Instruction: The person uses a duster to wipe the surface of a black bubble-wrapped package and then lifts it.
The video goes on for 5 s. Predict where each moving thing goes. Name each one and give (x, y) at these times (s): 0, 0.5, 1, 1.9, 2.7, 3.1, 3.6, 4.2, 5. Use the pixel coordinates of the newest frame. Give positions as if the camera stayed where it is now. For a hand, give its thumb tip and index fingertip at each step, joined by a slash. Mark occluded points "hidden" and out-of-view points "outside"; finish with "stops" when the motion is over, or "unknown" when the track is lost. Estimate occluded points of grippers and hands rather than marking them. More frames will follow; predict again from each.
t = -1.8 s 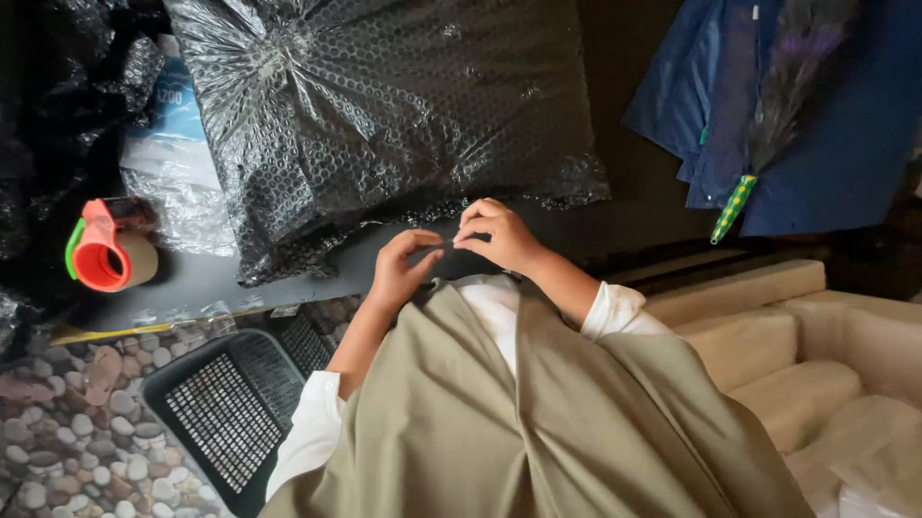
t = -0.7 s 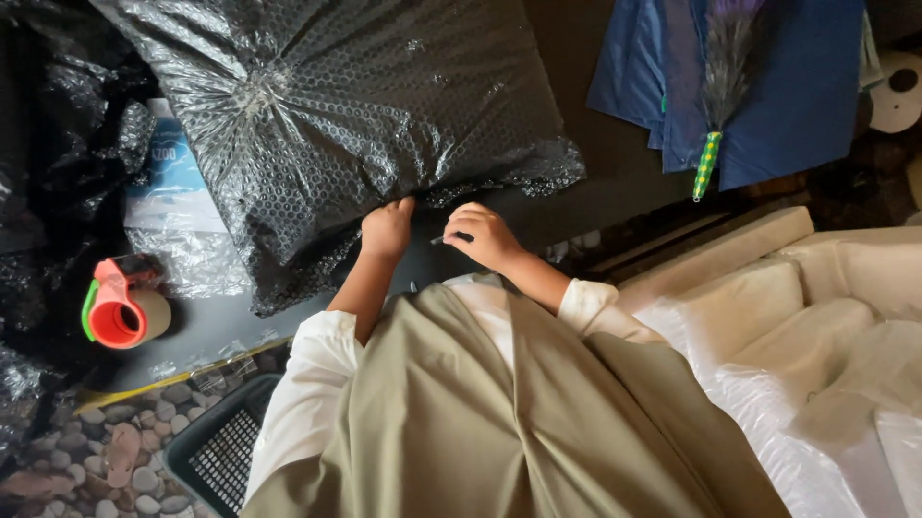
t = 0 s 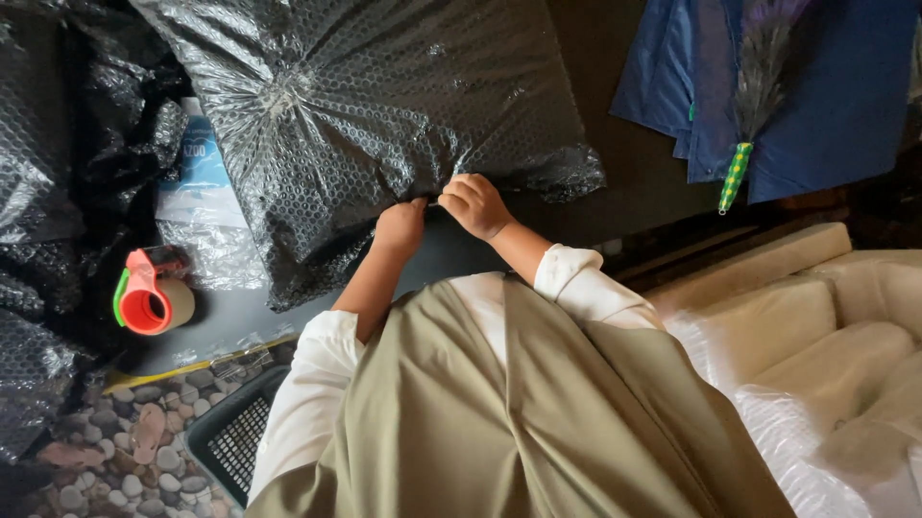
black bubble-wrapped package: (375, 109) (375, 110) (374, 105) (372, 108) (379, 85) (374, 66) (369, 70) (367, 72) (361, 82)
strip of clear tape: (434, 203) (433, 199) (427, 182) (431, 171) hidden hidden hidden hidden hidden
left hand: (418, 213)/(421, 205) (431, 222)/(421, 197) (429, 198)/(417, 194) (426, 190)/(427, 173) (282, 281)/(267, 268) (313, 269)/(300, 269) (339, 272)/(329, 240) (315, 247)/(297, 245) (301, 245)/(287, 246)
right hand: (438, 195)/(441, 201) (439, 190)/(442, 197) (433, 177)/(440, 172) (448, 178)/(434, 165) (351, 278)/(319, 260) (346, 260)/(352, 257) (325, 255)/(345, 263) (323, 230)/(318, 226) (315, 236)/(293, 231)

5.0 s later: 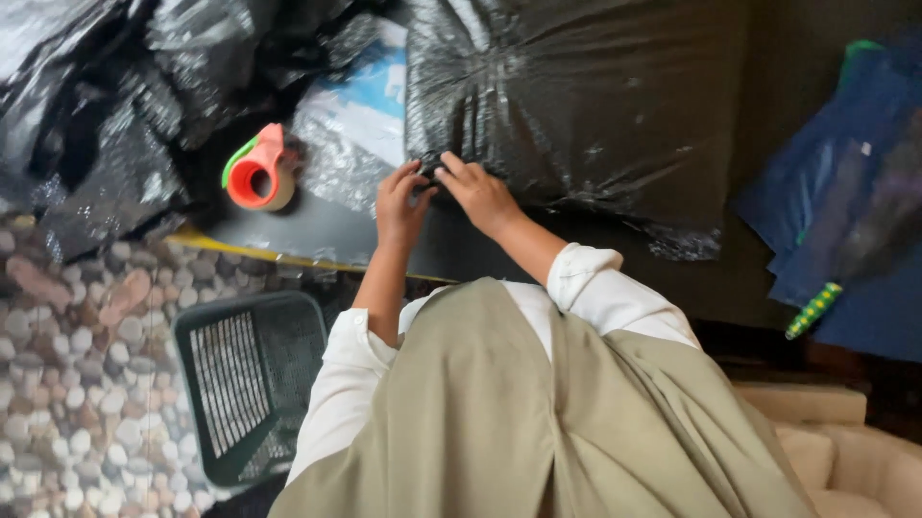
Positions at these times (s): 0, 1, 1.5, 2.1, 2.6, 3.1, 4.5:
black bubble-wrapped package: (573, 75) (571, 90) (572, 94) (570, 97) (573, 95) (571, 82) (595, 75)
strip of clear tape: hidden (258, 245) (254, 243) (249, 271) (293, 262) (438, 188) hidden
left hand: (435, 188)/(424, 182) (275, 259)/(247, 247) (262, 257)/(259, 260) (241, 271)/(235, 274) (299, 271)/(300, 276) (435, 203)/(430, 203) (435, 208)/(421, 181)
right hand: (455, 185)/(440, 172) (465, 200)/(443, 169) (464, 200)/(443, 169) (465, 199)/(445, 171) (463, 199)/(444, 171) (459, 199)/(438, 164) (612, 209)/(612, 199)

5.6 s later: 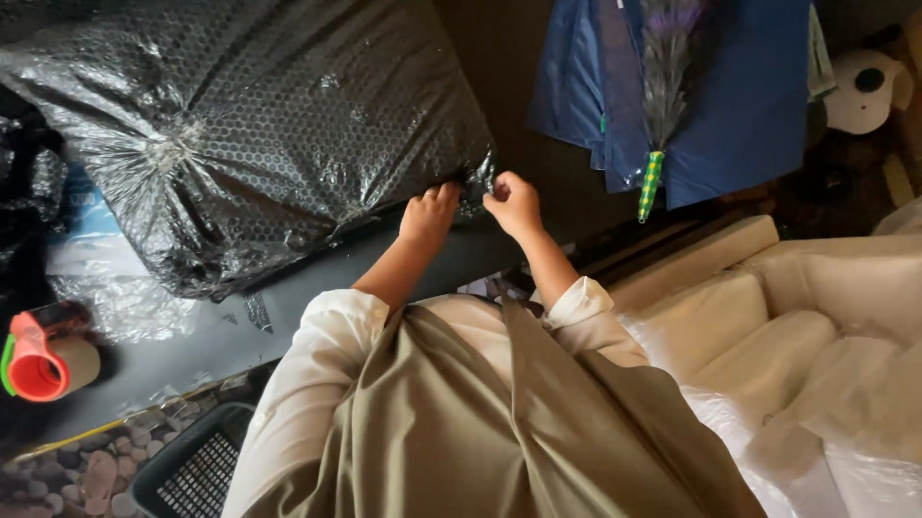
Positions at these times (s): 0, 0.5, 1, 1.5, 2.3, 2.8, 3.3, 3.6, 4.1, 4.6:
black bubble-wrapped package: (267, 115) (265, 109) (262, 110) (258, 105) (277, 115) (273, 104) (268, 95) stops
left hand: (446, 206)/(458, 187) (451, 195)/(453, 193) (448, 197)/(444, 192) (367, 261)/(367, 257) (352, 278)/(343, 268) (470, 193)/(484, 167) (460, 188)/(471, 156) (461, 191)/(473, 153) (478, 208)/(464, 159) (456, 186)/(449, 167)
right hand: (483, 196)/(494, 189) (481, 175)/(493, 164) (474, 165)/(476, 156) (456, 141)/(462, 122) (501, 185)/(505, 176) (495, 196)/(485, 160) (475, 165)/(508, 145) (487, 169)/(509, 151) (485, 171)/(473, 169) (478, 182)/(468, 165)

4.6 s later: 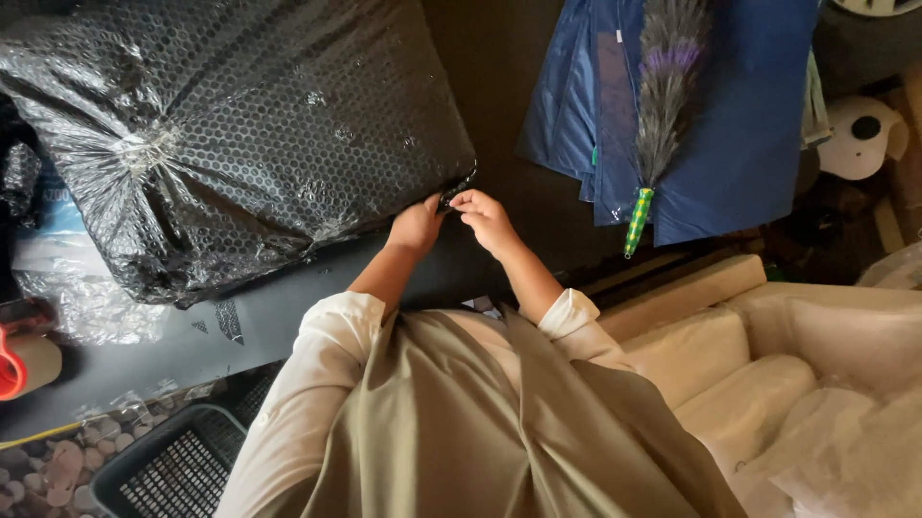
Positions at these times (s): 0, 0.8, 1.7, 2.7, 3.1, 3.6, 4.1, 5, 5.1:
black bubble-wrapped package: (248, 115) (224, 111) (224, 151) (217, 123) (213, 120) (239, 134) (237, 145) stops
strip of clear tape: hidden hidden hidden hidden hidden (91, 424) (114, 417) (306, 326) (352, 305)
left hand: (443, 214)/(437, 194) (386, 255)/(378, 250) (382, 282)/(366, 257) (386, 229)/(387, 235) (358, 251)/(354, 250) (165, 425)/(152, 434) (105, 427)/(129, 421) (298, 332)/(298, 333) (351, 302)/(345, 308)
right hand: (462, 215)/(453, 199) (404, 216)/(425, 202) (392, 220)/(415, 212) (402, 226)/(415, 202) (404, 217)/(419, 204) (406, 220)/(419, 206) (404, 221)/(417, 208) (417, 216)/(421, 204) (417, 216)/(423, 205)

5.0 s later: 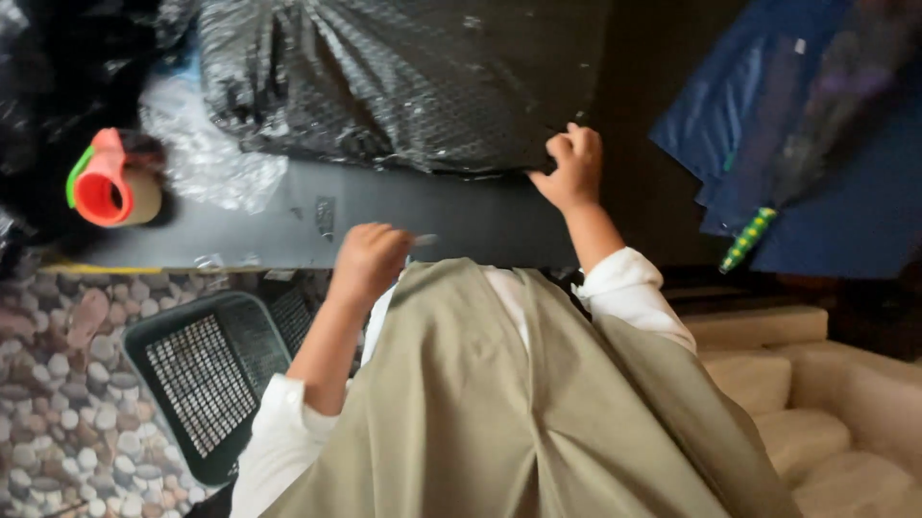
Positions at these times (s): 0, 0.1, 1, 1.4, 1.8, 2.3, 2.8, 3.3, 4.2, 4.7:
black bubble-wrapped package: (401, 40) (402, 38) (432, 9) (435, 3) outside outside outside outside (563, 41) (503, 58)
strip of clear tape: (422, 240) (478, 232) hidden hidden hidden hidden hidden hidden hidden hidden
left hand: (408, 244)/(408, 245) (473, 230)/(463, 235) (542, 166)/(533, 172) (546, 166)/(552, 159) (528, 186)/(541, 140) (529, 157)/(528, 138) (430, 155)/(430, 153) (456, 174)/(399, 174) (486, 243)/(449, 193) (298, 125)/(252, 110)
right hand: (538, 168)/(554, 156) (537, 169)/(555, 158) (539, 178)/(568, 157) (533, 164)/(564, 156) (537, 170)/(565, 156) (534, 158)/(567, 157) (598, 99)/(621, 93) (567, 72)/(589, 62) (671, 169)/(696, 177) (425, 261)/(403, 232)

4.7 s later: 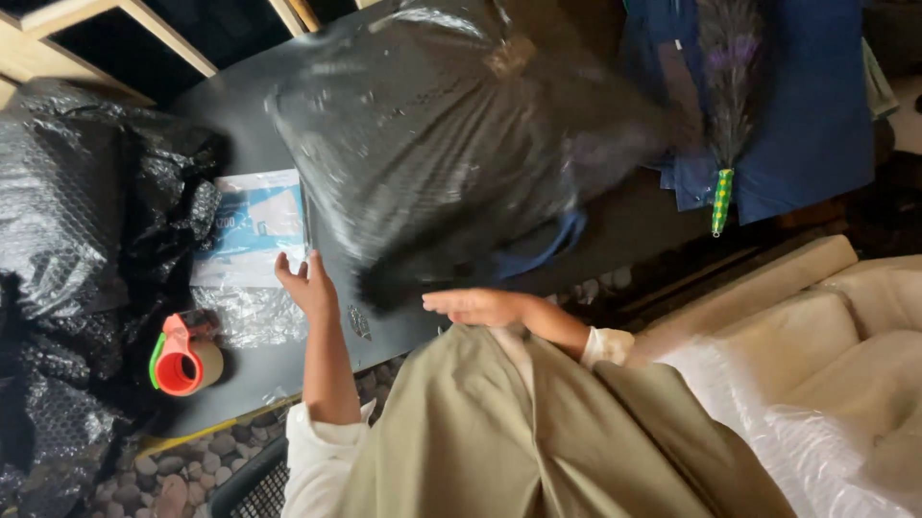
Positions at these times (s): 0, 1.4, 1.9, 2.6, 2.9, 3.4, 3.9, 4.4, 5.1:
black bubble-wrapped package: (454, 144) (424, 168) (433, 163) (436, 163) (433, 159) stops
left hand: (318, 252)/(280, 255) (437, 261)/(445, 249) (364, 216)/(369, 237) (454, 260)/(424, 218) (445, 246)/(423, 214) (427, 251)/(429, 238) (459, 269)/(484, 255) (453, 266)/(473, 248) (452, 302)/(460, 270)
right hand: (453, 318)/(427, 302) (500, 304)/(496, 297) (467, 194)/(473, 183) (518, 230)/(524, 169) (561, 196)/(556, 178) (533, 255)/(520, 247) (501, 257)/(501, 241) (519, 222)/(527, 222) (482, 252)/(488, 222)

